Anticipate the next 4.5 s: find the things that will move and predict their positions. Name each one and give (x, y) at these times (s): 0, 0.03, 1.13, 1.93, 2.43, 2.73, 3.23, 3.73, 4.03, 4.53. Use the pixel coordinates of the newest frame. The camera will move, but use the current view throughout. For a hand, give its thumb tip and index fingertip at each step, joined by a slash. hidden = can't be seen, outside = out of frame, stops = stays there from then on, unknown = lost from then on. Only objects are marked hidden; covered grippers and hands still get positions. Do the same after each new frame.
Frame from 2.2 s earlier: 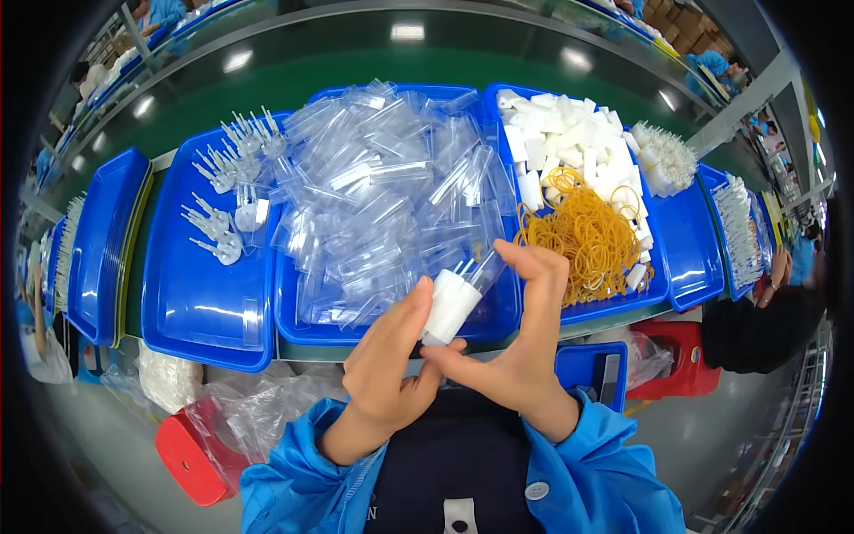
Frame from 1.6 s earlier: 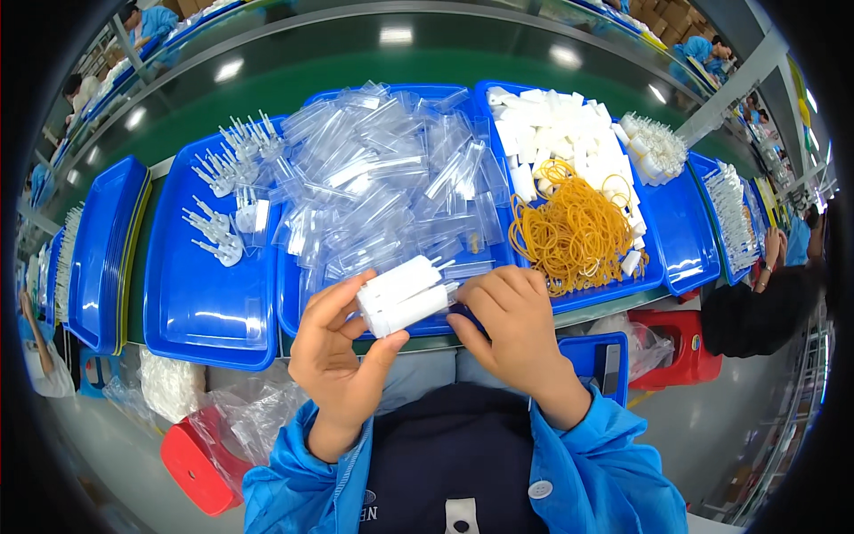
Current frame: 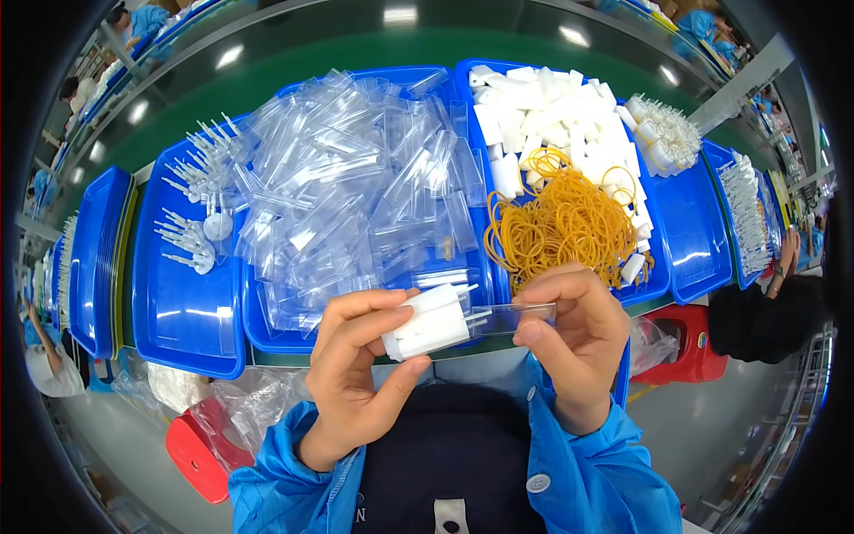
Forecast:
white pronged cylinder assembly: (427, 322) (426, 322) (425, 324) (434, 329) (435, 319) (417, 316) (388, 318) (400, 327) (406, 328) (412, 327)
clear plastic sleeve: (512, 318) (511, 318) (491, 313) (485, 302) (446, 301) (429, 310) hidden hidden hidden hidden
clear plastic sleeve: hidden hidden hidden hidden hidden hidden (466, 225) (504, 286) (506, 290) (490, 313)
left hand: (423, 357)/(409, 310) (423, 357)/(409, 310) (424, 357)/(421, 325) (436, 362)/(428, 321) (445, 348)/(403, 304) (430, 346)/(387, 303) (395, 355)/(357, 296) (404, 360)/(381, 313) (414, 366)/(388, 317) (415, 364)/(390, 316)
right hand: (517, 325)/(530, 295) (516, 327)/(529, 297) (494, 320)/(497, 289) (495, 318)/(509, 265) (417, 348)/(470, 273) (420, 344)/(461, 273) (472, 244)/(484, 222) (539, 275)/(520, 253) (528, 284)/(526, 264) (506, 312)/(508, 286)

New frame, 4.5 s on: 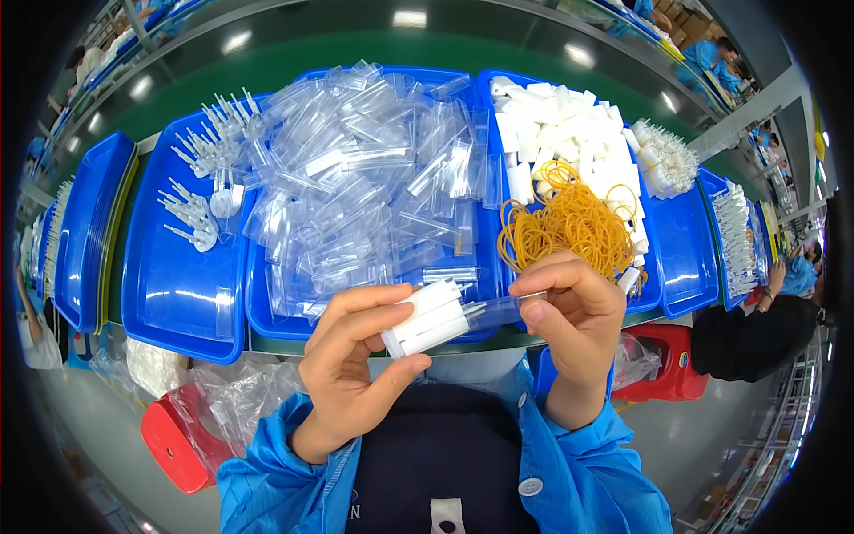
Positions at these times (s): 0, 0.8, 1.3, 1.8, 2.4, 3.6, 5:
white pronged cylinder assembly: (427, 319) (428, 321) (436, 312) (445, 313) (394, 307) (430, 321) (462, 301)
clear plastic sleeve: (504, 310) (489, 310) (483, 280) (457, 310) hidden hidden hidden
clear plastic sleeve: hidden hidden hidden hidden hidden (504, 308) (475, 295)
left hand: (426, 357)/(407, 306) (429, 359)/(424, 322) (435, 339)/(427, 302) (448, 343)/(422, 295) (388, 352)/(360, 287) (425, 361)/(413, 308) (464, 332)/(430, 282)
right hand: (520, 310)/(523, 285) (497, 309)/(502, 287) (419, 343)/(506, 252) (415, 347)/(473, 276) (469, 289)/(473, 267) (516, 308)/(521, 281) (439, 334)/(526, 255)

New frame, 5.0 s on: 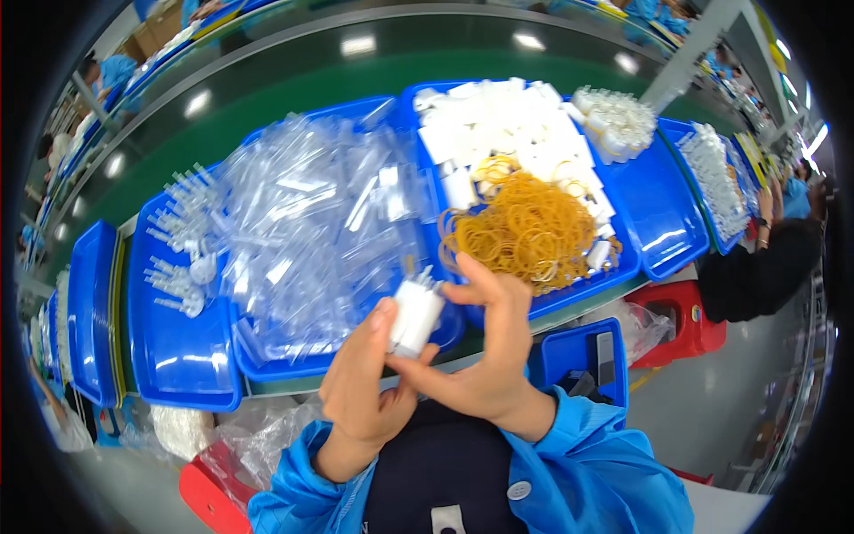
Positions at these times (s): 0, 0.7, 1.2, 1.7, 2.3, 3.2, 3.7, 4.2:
white pronged cylinder assembly: (415, 318) (403, 324) (409, 318) (420, 322) (411, 364) (365, 342) (475, 355) (640, 174)
yellow rubber band: hidden hidden (597, 175) (447, 308) (388, 370) (344, 344) (439, 351) hidden
left hand: (431, 345)/(374, 307) (404, 357)/(357, 310) (410, 356)/(373, 307) (426, 362)/(401, 308) (379, 381)/(380, 309) (345, 369)/(344, 306) (419, 342)/(448, 298) (186, 349)/(184, 334)
right hand: (404, 352)/(462, 262) (555, 248)/(566, 240) (603, 160)/(606, 165) (462, 354)/(436, 270) (562, 364)/(541, 386) (449, 391)/(483, 282) (421, 366)/(430, 328) (628, 170)/(639, 167)

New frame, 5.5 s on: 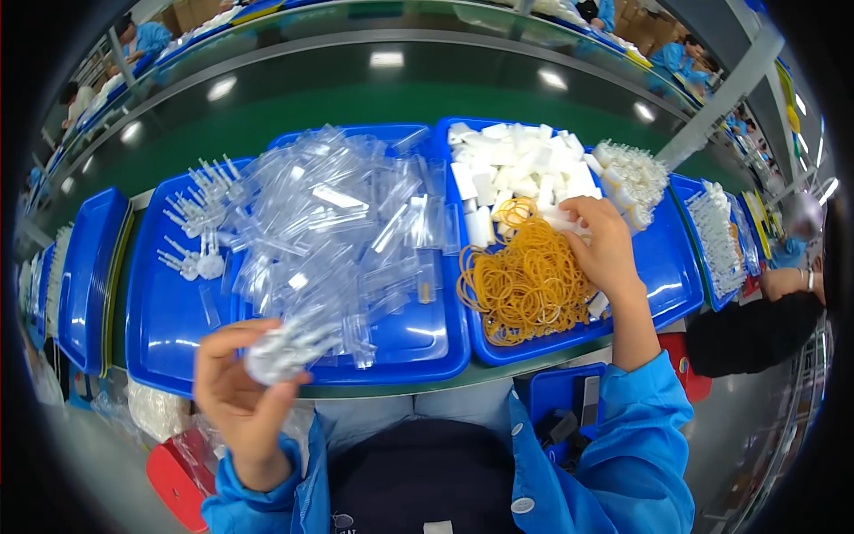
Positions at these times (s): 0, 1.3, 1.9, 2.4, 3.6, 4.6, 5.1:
white pronged base: (283, 354) (407, 365) (423, 372) (438, 373) (404, 363) (417, 371) (415, 373)
white wedge piece: (566, 220) (490, 353) (460, 370) (454, 384) (433, 367) (445, 383) (436, 385)
white wedge piece: hidden hidden hidden hidden (505, 325) (448, 368) (436, 372)
left hand: (288, 381)/(253, 331) (409, 397)/(380, 350) (431, 400)/(409, 355) (444, 404)/(425, 354) (411, 389)/(386, 344) (421, 397)/(406, 347) (419, 397)/(403, 351)
right hand: (573, 234)/(571, 212) (508, 361)/(504, 341) (478, 379)/(472, 360) (451, 393)/(470, 380) (522, 323)/(520, 300) (478, 389)/(473, 358) (478, 370)/(481, 351)

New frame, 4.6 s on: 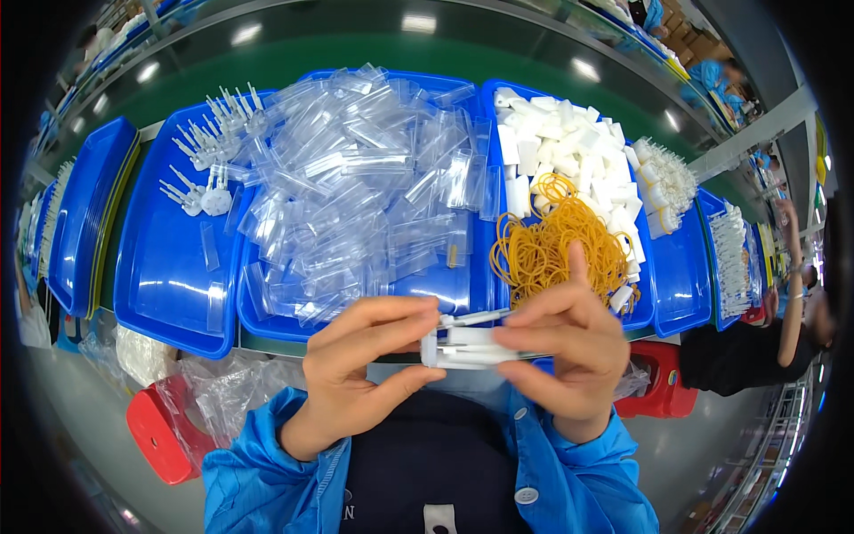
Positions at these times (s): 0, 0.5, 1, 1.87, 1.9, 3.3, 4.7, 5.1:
white pronged base: (443, 342) (438, 344) (433, 319) (438, 326) (440, 327) (442, 343) (439, 334) (445, 338)
white wedge piece: (470, 358) (459, 359) (459, 335) (469, 336) (470, 338) (468, 358) (468, 345) (475, 351)
white wedge piece: (478, 342) (463, 345) (463, 334) (464, 315) (465, 317) hidden hidden hidden
white wedge piece: hidden hidden (626, 262) (531, 308) (526, 316) (465, 339) hidden hidden
left hand: (439, 370)/(435, 313) (437, 370)/(429, 316) (431, 354)/(416, 290) (435, 354)/(427, 295) (435, 356)/(427, 296) (438, 373)/(429, 317) (432, 360)/(431, 310) (439, 368)/(436, 311)
right hand: (505, 370)/(507, 335) (506, 349)/(516, 328) (628, 254)/(636, 248) (554, 312)/(555, 295) (550, 317)/(550, 296) (631, 235)/(638, 224) (533, 329)/(529, 314) (539, 329)/(531, 310)

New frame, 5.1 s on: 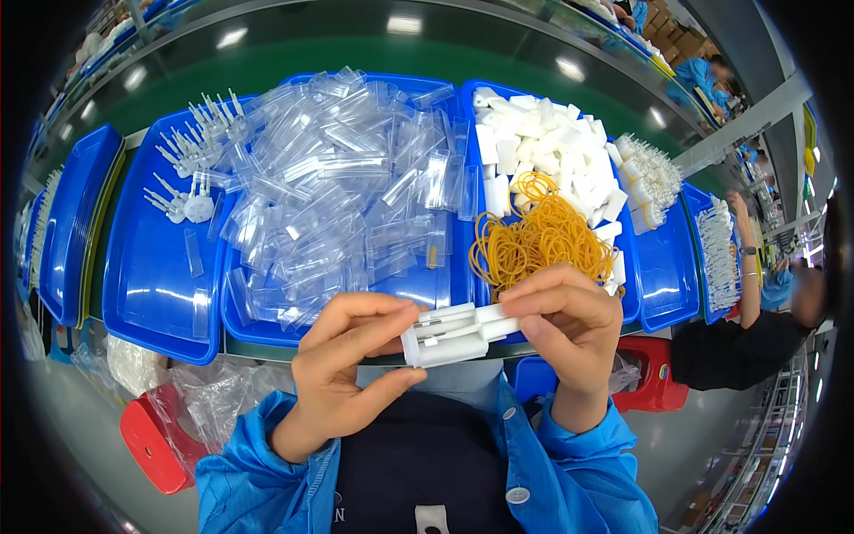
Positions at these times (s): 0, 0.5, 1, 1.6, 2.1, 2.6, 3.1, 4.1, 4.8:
white wedge piece: (499, 320) (505, 326) (500, 333) (486, 340) (451, 344) hidden hidden hidden hidden
white wedge piece: hidden hidden hidden hidden hidden (595, 289) (608, 265) (486, 326) (440, 339)
right hand: (520, 328)/(510, 309) (521, 331)/(513, 309) (516, 339)/(506, 317) (502, 354)/(495, 332) (578, 307)/(578, 297) (603, 302)/(612, 291) (605, 276)/(613, 259) (495, 336)/(498, 316) (428, 357)/(444, 332)

